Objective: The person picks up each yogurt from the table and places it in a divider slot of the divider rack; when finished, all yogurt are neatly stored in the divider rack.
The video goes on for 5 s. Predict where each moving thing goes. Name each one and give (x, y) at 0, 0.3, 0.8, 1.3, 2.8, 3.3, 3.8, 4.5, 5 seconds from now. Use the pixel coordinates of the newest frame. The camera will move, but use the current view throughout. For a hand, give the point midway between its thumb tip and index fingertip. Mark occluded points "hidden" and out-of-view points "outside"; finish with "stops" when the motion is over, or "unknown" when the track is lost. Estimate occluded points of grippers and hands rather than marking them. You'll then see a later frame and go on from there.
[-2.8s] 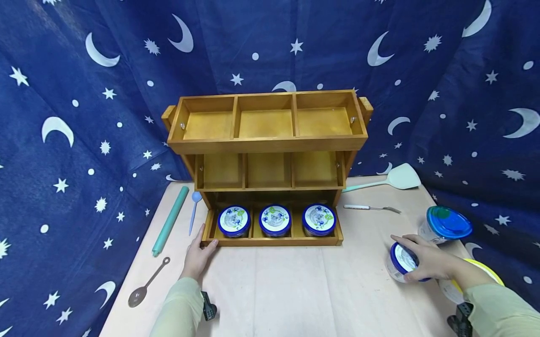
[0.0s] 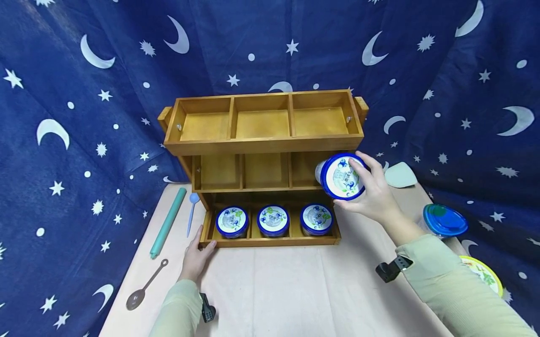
yogurt cup with round blue-rimmed white lid: (343, 177) (332, 175) (325, 171) stops
right hand: (350, 181) (338, 178) (330, 174) (331, 175) (372, 189) (400, 188) (419, 197) (445, 211) (446, 213)

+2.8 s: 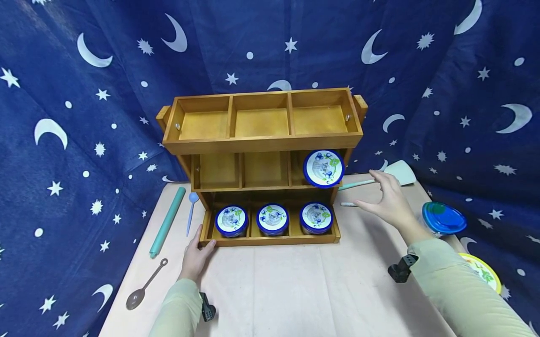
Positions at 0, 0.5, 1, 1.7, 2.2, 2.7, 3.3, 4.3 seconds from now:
yogurt cup with triangular blue lid: (441, 220) (441, 220) (441, 220) (436, 221) (433, 221) (432, 220) (428, 220) (422, 219)
right hand: (371, 188) (399, 187) (418, 195) (443, 209) (445, 211) (446, 212) (439, 215) (434, 213)

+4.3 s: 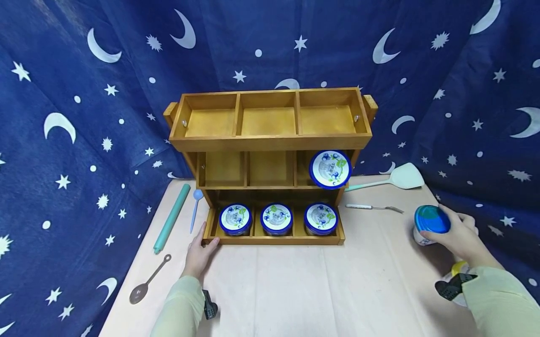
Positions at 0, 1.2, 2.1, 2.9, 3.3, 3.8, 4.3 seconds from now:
yogurt cup with triangular blue lid: (431, 224) (399, 196) (376, 197) (342, 201) (311, 194) (284, 181) (278, 177)
right hand: (442, 218) (408, 191) (383, 197) (347, 202) (316, 197) (287, 188) (281, 183)

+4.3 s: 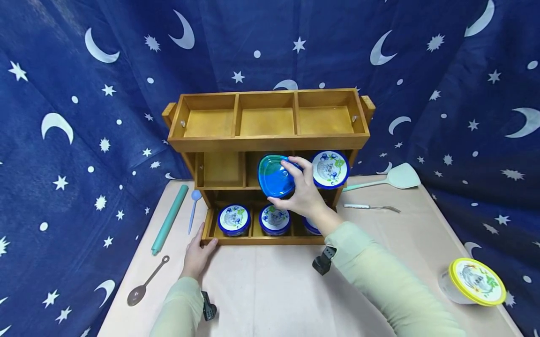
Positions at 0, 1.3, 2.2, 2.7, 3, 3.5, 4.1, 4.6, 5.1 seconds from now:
right hand: (281, 183) (276, 175) (280, 176) (285, 176) (295, 178) (328, 176) (371, 177) (400, 181) (423, 193)

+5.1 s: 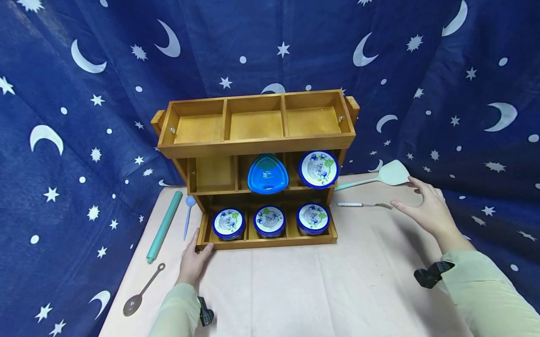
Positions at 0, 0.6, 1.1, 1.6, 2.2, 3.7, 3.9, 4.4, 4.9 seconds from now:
yogurt cup with yellow-rimmed lid: (458, 272) (458, 272) (458, 272) (458, 272) (455, 272) (432, 258) (432, 257) (425, 251) (423, 248)
right hand: (410, 189) (431, 205) (445, 225) (454, 239) (450, 243) (430, 244) stops

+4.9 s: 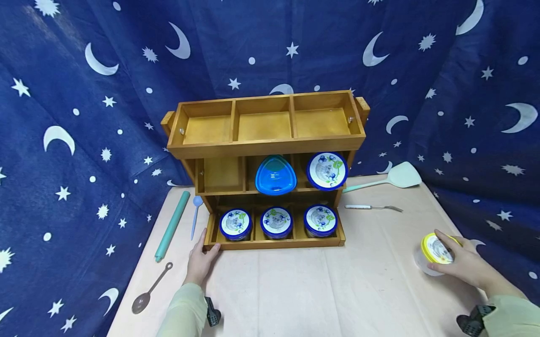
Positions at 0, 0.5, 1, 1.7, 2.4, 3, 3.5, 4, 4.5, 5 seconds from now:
yogurt cup with yellow-rimmed lid: (437, 254) (422, 231) (406, 215) (376, 214) (345, 218) (307, 222) (271, 224) (240, 215) (222, 193) (219, 183)
right hand: (442, 247) (428, 229) (412, 215) (379, 217) (347, 225) (308, 231) (273, 233) (243, 224) (223, 201) (220, 188)

